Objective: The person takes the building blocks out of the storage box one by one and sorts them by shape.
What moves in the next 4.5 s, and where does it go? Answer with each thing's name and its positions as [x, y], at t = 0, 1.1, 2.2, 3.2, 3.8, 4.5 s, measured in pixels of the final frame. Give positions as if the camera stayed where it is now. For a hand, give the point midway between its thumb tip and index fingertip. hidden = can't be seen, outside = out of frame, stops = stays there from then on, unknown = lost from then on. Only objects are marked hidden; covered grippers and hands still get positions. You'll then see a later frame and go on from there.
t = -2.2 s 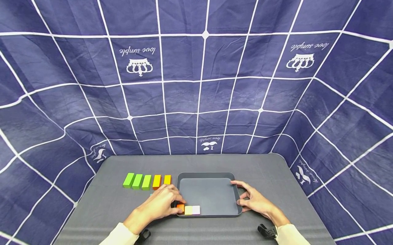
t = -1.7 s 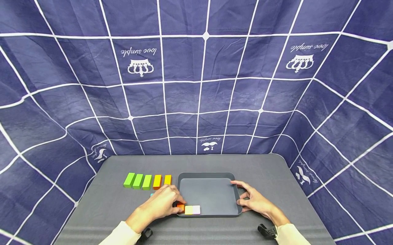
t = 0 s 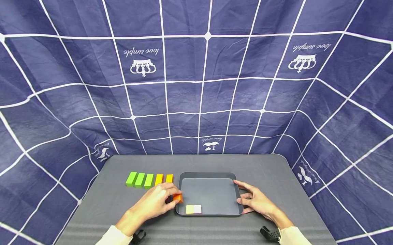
orange cube block: [177, 198] [159, 193] [146, 193] stops
left hand: [177, 200] [158, 195] [144, 194] [143, 197] [143, 194] [166, 198]

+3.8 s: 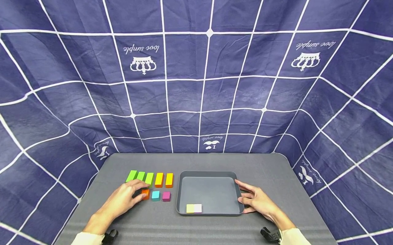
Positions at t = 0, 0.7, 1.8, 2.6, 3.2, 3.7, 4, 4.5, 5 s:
yellow cube block: [190, 208] [190, 208] [190, 208] [190, 203] [187, 201] [184, 199] [182, 199] [175, 197] [163, 196]
left hand: [143, 193] [166, 197] [190, 209] [188, 206] [185, 204] [183, 201] [181, 201] [173, 199] [162, 198]

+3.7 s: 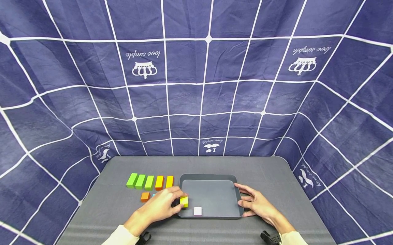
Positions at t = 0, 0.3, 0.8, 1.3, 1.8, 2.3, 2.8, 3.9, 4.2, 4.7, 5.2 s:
yellow cube block: [184, 201] [181, 201] [174, 199] [163, 198] [152, 198] [142, 199] [130, 197] [135, 195] stops
left hand: [183, 204] [181, 203] [173, 202] [162, 200] [150, 200] [139, 201] [126, 200] [131, 198] [131, 197] [130, 196] [135, 195]

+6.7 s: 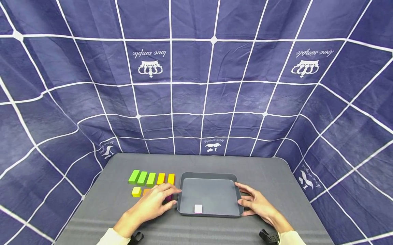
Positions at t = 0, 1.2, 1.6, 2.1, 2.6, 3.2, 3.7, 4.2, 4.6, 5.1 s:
pale pink cube block: [198, 209] [198, 209] [198, 209] [198, 208] [197, 205] [192, 200] [184, 197] [175, 193] [166, 190] [155, 189]
left hand: [175, 200] [198, 208] [199, 212] [197, 213] [197, 208] [191, 204] [183, 201] [174, 197] [165, 194] [152, 192]

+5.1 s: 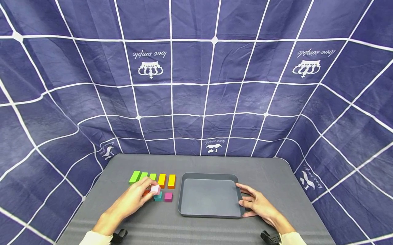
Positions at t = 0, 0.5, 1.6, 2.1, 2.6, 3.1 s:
pale pink cube block: [155, 190] [145, 188] [129, 187] [127, 190] stops
left hand: [153, 193] [143, 191] [125, 189] [123, 192] stops

